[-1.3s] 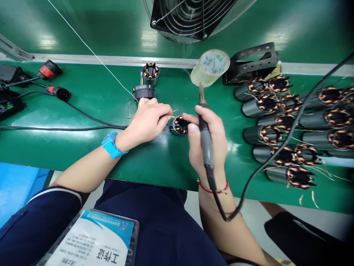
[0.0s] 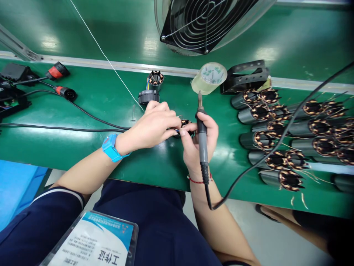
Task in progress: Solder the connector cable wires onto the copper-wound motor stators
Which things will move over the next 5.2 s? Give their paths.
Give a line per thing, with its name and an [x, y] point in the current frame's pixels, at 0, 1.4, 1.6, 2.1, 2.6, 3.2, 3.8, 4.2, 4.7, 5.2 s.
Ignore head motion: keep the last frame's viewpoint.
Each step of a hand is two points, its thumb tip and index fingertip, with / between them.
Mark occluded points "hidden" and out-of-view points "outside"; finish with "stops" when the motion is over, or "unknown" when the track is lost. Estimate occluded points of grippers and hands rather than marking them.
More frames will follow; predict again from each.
soldering iron: [202, 140] [224, 182] [222, 180] [219, 179] [219, 177] [218, 179] [212, 150] [203, 145] [192, 125] [181, 117]
copper-wound stator with black cap: [184, 127] [185, 130] [185, 130] [185, 130] [185, 129] [186, 129] [185, 130] [183, 129] [180, 128] [169, 119]
thin solder wire: [122, 81] [126, 85] [126, 85] [128, 86] [129, 87] [130, 87] [128, 85] [124, 82] [107, 85] [107, 85]
left hand: [178, 130]/[176, 132] [173, 125]/[171, 131] [173, 125]/[171, 131] [174, 125]/[171, 130] [175, 125]/[171, 130] [175, 125]/[172, 130] [174, 125]/[172, 129] [174, 124]/[173, 128] [163, 142]/[160, 124] [159, 128]/[169, 102]
right hand: [181, 131]/[199, 115] [205, 163]/[209, 156] [203, 162]/[205, 156] [201, 162]/[204, 153] [203, 162]/[209, 154] [201, 162]/[205, 155] [194, 137]/[198, 120] [187, 133]/[191, 118] [173, 131]/[179, 106] [164, 121]/[165, 98]

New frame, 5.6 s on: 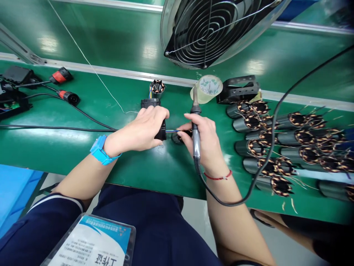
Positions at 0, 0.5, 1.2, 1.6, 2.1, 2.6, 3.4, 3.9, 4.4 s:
soldering iron: [196, 132] [200, 134] [209, 139] [209, 142] [203, 141] [202, 142] outside [304, 76] [269, 79]
copper-wound stator with black cap: [181, 135] [184, 138] [188, 140] [189, 139] [189, 138] [186, 136] [182, 131] [182, 132] [147, 86]
left hand: [159, 141]/[166, 122] [178, 133]/[172, 142] [180, 137]/[175, 139] [185, 139]/[174, 143] [184, 135]/[177, 142] [182, 137]/[180, 143] [177, 127]/[175, 129] [176, 126]/[175, 131] [144, 86]/[145, 74]
right hand: [177, 132]/[182, 115] [184, 131]/[190, 116] [192, 135]/[204, 119] [191, 140]/[202, 123] [184, 139]/[195, 122] [183, 137]/[193, 122] outside [330, 54]/[324, 69] [177, 122]/[174, 104]

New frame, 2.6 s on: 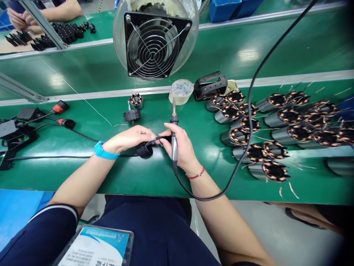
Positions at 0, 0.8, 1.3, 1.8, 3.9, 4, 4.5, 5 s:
soldering iron: [174, 140] outside [255, 67] [207, 80] hidden hidden hidden hidden
copper-wound stator with black cap: [162, 138] [162, 134] [162, 135] [121, 103] hidden hidden [145, 108] [148, 108]
copper-wound stator with black cap: [136, 102] [136, 102] [136, 102] [136, 102] hidden hidden [129, 98] [134, 98]
black coiled cables with control boxes: [18, 133] [18, 133] [18, 133] [18, 133] outside outside [10, 131] [6, 138]
left hand: [158, 139]/[159, 145] [155, 131]/[156, 134] [154, 131]/[157, 136] [118, 104]/[118, 94] [36, 178]/[50, 155] [41, 165]/[49, 149] [55, 124]/[52, 101] [38, 131]/[20, 117]
right hand: [161, 139]/[163, 125] outside [266, 46]/[267, 58] [154, 127]/[149, 113] unknown

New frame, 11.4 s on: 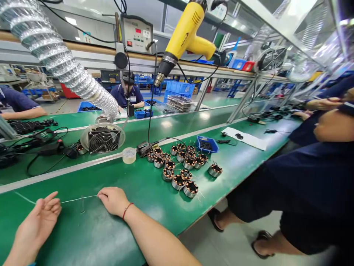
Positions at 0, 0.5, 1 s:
thin solder wire: [77, 199] [69, 199] [54, 212]
left hand: [45, 198]/[55, 194] [95, 207]/[97, 198] [92, 210]/[93, 210]
right hand: [100, 195]/[97, 197] [103, 195]/[99, 199] [113, 182]/[109, 185]

